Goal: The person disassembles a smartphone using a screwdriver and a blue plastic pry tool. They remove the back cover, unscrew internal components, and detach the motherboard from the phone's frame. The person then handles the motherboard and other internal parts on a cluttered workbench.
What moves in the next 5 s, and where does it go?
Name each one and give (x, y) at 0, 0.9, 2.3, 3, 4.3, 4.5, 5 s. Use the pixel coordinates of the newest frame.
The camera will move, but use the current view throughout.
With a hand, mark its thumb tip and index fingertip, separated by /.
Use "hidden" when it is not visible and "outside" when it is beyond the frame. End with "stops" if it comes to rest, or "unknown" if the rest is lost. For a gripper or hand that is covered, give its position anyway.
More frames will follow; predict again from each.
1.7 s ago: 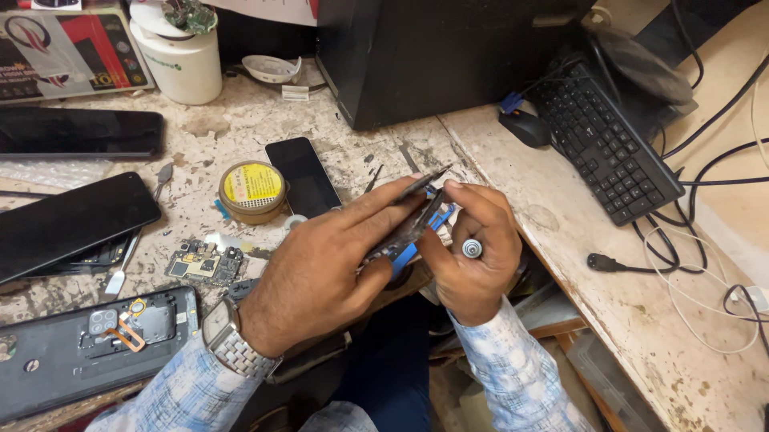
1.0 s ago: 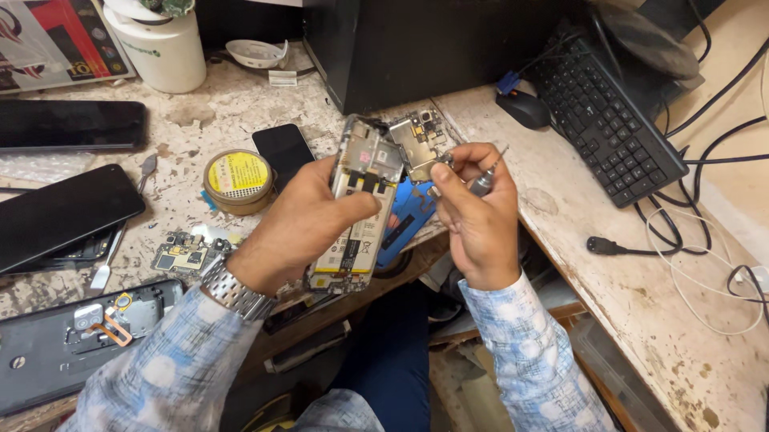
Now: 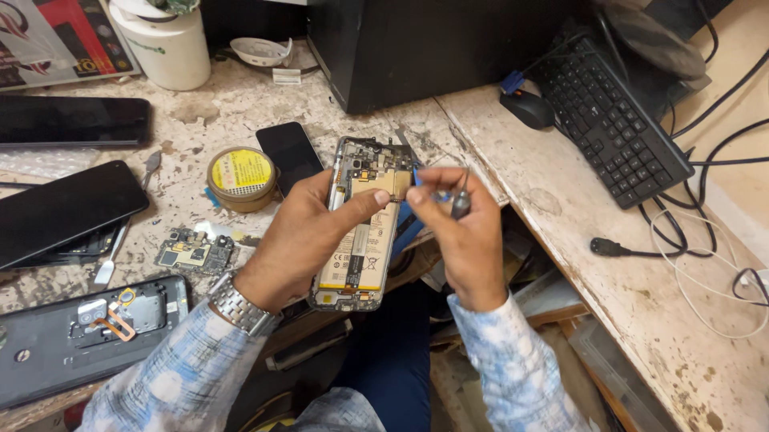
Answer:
open phone chassis with beige battery: (358, 226) (368, 221) (391, 174) (389, 200) (349, 193) stops
phone motherboard with gold shield: (381, 172) (390, 171) (465, 122) (497, 129) (409, 224) (386, 209) (295, 201)
small silver screwdriver: (460, 203) (448, 210) (519, 146) (550, 161) (462, 260) (438, 243) (343, 226)
left hand: (384, 195)/(389, 188) (393, 205)/(390, 192) (430, 163)/(422, 147) (434, 190)/(408, 157) (150, 413)/(154, 398) (22, 425)/outside outside
right hand: (413, 193)/(421, 175) (418, 208)/(421, 211) (491, 134)/(494, 133) (526, 145)/(528, 145) (441, 240)/(441, 245) (419, 222)/(418, 227) (323, 206)/(322, 204)

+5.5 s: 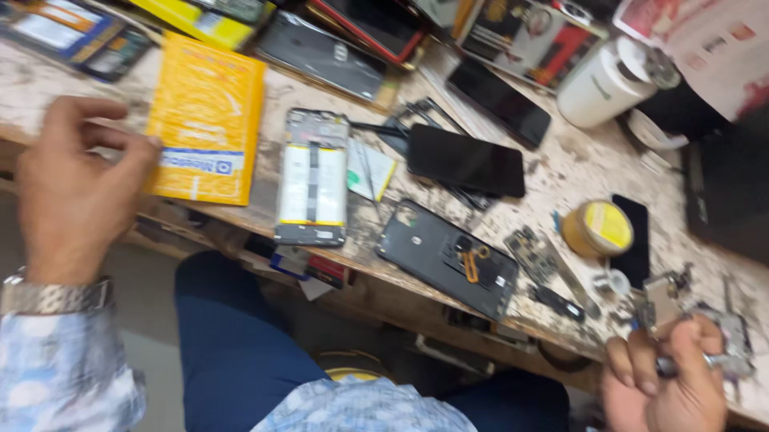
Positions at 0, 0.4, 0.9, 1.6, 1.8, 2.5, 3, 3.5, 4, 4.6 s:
phone motherboard with gold shield: (661, 300) (647, 295) (621, 307) (572, 304) (583, 296) (554, 247) (504, 260) (497, 262) (486, 274) (486, 277)
small silver screwdriver: (699, 362) (690, 357) (670, 362) (641, 355) (650, 348) (662, 293) (594, 299) (572, 295) (558, 294) (563, 309)
yellow padded envelope: (204, 120) (218, 151) stops
open phone chassis with grey Mi battery: (314, 178) (314, 178) (307, 166) (308, 153) (288, 123) (464, 304) (463, 313) (467, 312) (457, 326) (463, 338)
left hand: (145, 142)/(110, 117) (334, 201)/(260, 146) (336, 197)/(258, 146) (318, 161)/(274, 150) (286, 120)/(258, 107) (450, 330)/(451, 298) (458, 335)/(458, 301) (464, 333)/(461, 286) (464, 281)/(446, 307) (455, 289)/(469, 292)
right hand: (689, 326)/(699, 350) (677, 322)/(677, 326) (651, 335)/(662, 325) (611, 327)/(621, 309) (618, 317)/(620, 294) (588, 272)/(612, 257) (530, 293)/(542, 269) (519, 283)/(527, 249) (506, 290)/(505, 259) (506, 297)/(517, 266)

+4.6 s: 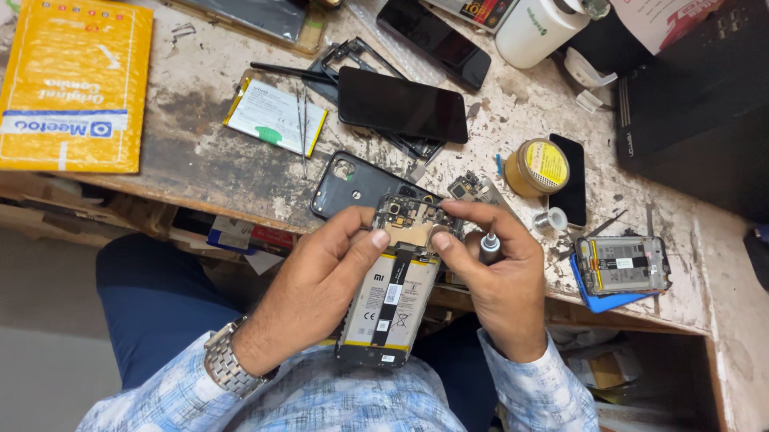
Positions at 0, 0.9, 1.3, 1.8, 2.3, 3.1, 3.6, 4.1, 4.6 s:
phone motherboard with gold shield: (415, 222) (402, 236) (398, 239) (400, 242) (402, 237) (394, 236) (395, 232) (399, 237) (386, 224)
small silver screwdriver: (489, 246) (471, 246) (460, 252) (476, 242) (480, 234) (469, 237) (453, 258) (451, 251) (457, 262)
open phone chassis with grey Mi battery: (393, 284) (381, 295) (381, 302) (387, 300) (394, 285) (382, 287) (385, 281) (389, 282) (381, 277)
left hand: (382, 236)/(399, 238) (378, 244)/(386, 242) (374, 241)/(387, 245) (386, 249)/(389, 239) (396, 275)/(396, 235) (390, 264)/(387, 247) (391, 258)/(386, 234) (395, 263)/(389, 236) (385, 254)/(378, 225)
right hand: (436, 240)/(445, 209) (432, 241)/(432, 220) (427, 247)/(423, 227) (431, 244)/(427, 219) (436, 233)/(438, 224) (428, 239)/(429, 228) (413, 263)/(421, 219) (415, 258)/(422, 228) (424, 261)/(424, 223)

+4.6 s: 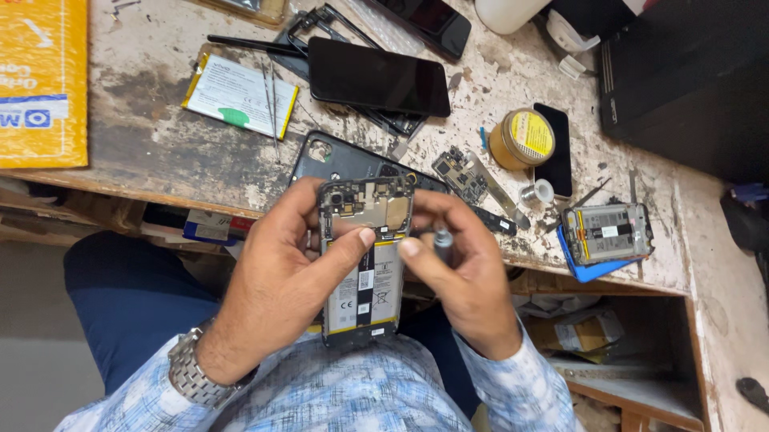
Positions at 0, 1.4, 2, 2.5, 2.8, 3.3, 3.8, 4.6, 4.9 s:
phone motherboard with gold shield: (368, 206) (392, 226) (408, 239) (412, 239) (413, 243) (394, 219) (394, 216) (412, 227) (417, 232)
small silver screwdriver: (443, 242) (468, 236) (480, 232) (487, 231) (488, 231) (481, 231) (478, 251) (495, 240) (498, 238)
open phone chassis with grey Mi battery: (364, 262) (384, 266) (390, 259) (395, 260) (396, 259) (387, 260) (387, 262) (400, 257) (403, 255)
left hand: (367, 237)/(360, 207) (384, 256)/(375, 221) (398, 267)/(392, 229) (404, 266)/(395, 227) (404, 271)/(398, 235) (385, 250)/(376, 215) (388, 248)/(378, 214) (409, 256)/(395, 212) (412, 263)/(404, 215)
right hand: (410, 244)/(408, 204) (426, 245)/(433, 225) (435, 253)/(440, 239) (440, 256)/(443, 242) (443, 258)/(447, 245) (426, 240)/(440, 223) (426, 245)/(433, 231) (441, 243)/(464, 228) (447, 243)/(455, 219)

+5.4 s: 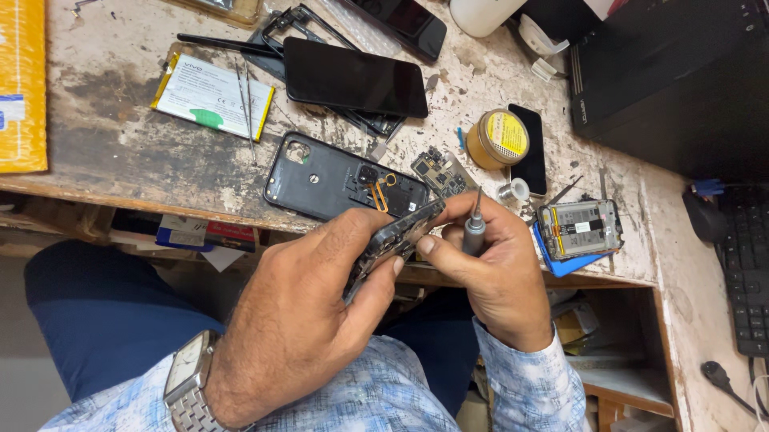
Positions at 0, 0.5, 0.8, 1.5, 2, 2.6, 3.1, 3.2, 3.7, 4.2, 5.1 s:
phone motherboard with gold shield: (399, 235) (391, 230) (391, 227) (376, 211) (373, 213) (371, 198) (352, 189) (349, 192) (360, 204) (374, 217) (391, 234)
small silver screwdriver: (473, 229) (468, 232) (470, 230) (470, 255) (465, 254) (472, 242) (471, 241) (467, 241) (462, 239) (463, 233) (466, 230)
open phone chassis with grey Mi battery: (384, 252) (381, 264) (381, 264) (367, 272) (365, 273) (372, 257) (377, 230) (376, 238) (383, 252) (390, 260) (394, 251)
left hand: (393, 266)/(389, 227) (388, 258)/(378, 220) (385, 257)/(375, 218) (371, 242)/(364, 215) (370, 244)/(365, 211) (369, 234)/(357, 208) (355, 220)/(340, 161) (360, 223)/(352, 170) (376, 224)/(366, 194) (394, 235)/(374, 210) (399, 257)/(388, 227)
right hand: (424, 242)/(430, 223) (421, 244)/(426, 228) (425, 242)/(427, 223) (415, 246)/(425, 227) (416, 248)/(420, 235) (427, 240)/(433, 221) (419, 240)/(426, 222) (417, 244)/(422, 223) (410, 230)/(416, 210) (413, 227)/(413, 211) (416, 240)/(418, 225)

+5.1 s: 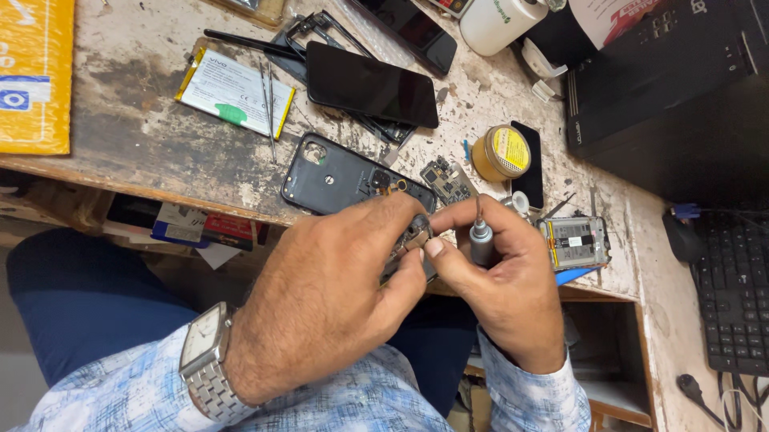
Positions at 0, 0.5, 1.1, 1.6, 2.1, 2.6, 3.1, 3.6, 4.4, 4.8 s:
phone motherboard with gold shield: (411, 236) (414, 237) (423, 233) (400, 228) (403, 224) (381, 209) (382, 206) (381, 205) (378, 202) (384, 203)
small silver screwdriver: (481, 238) (487, 239) (488, 240) (483, 265) (471, 276) (472, 272) (476, 275) (480, 277) (472, 278) (466, 245)
open phone chassis with grey Mi battery: (413, 253) (416, 254) (426, 250) (411, 274) (411, 272) (403, 259) stops
left hand: (422, 259)/(412, 230) (420, 258)/(407, 238) (421, 260)/(404, 241) (419, 245)/(401, 218) (422, 245)/(413, 207) (405, 228)/(406, 197) (413, 219)/(395, 204) (410, 218)/(404, 197) (402, 219)/(394, 199) (407, 224)/(396, 201)
right hand: (431, 244)/(434, 230) (437, 245)/(438, 231) (439, 247)/(441, 235) (433, 243)/(443, 230) (435, 244)/(443, 233) (432, 253)/(442, 227) (430, 255)/(440, 225) (432, 256)/(442, 225) (429, 257)/(439, 229) (428, 229)/(428, 220)

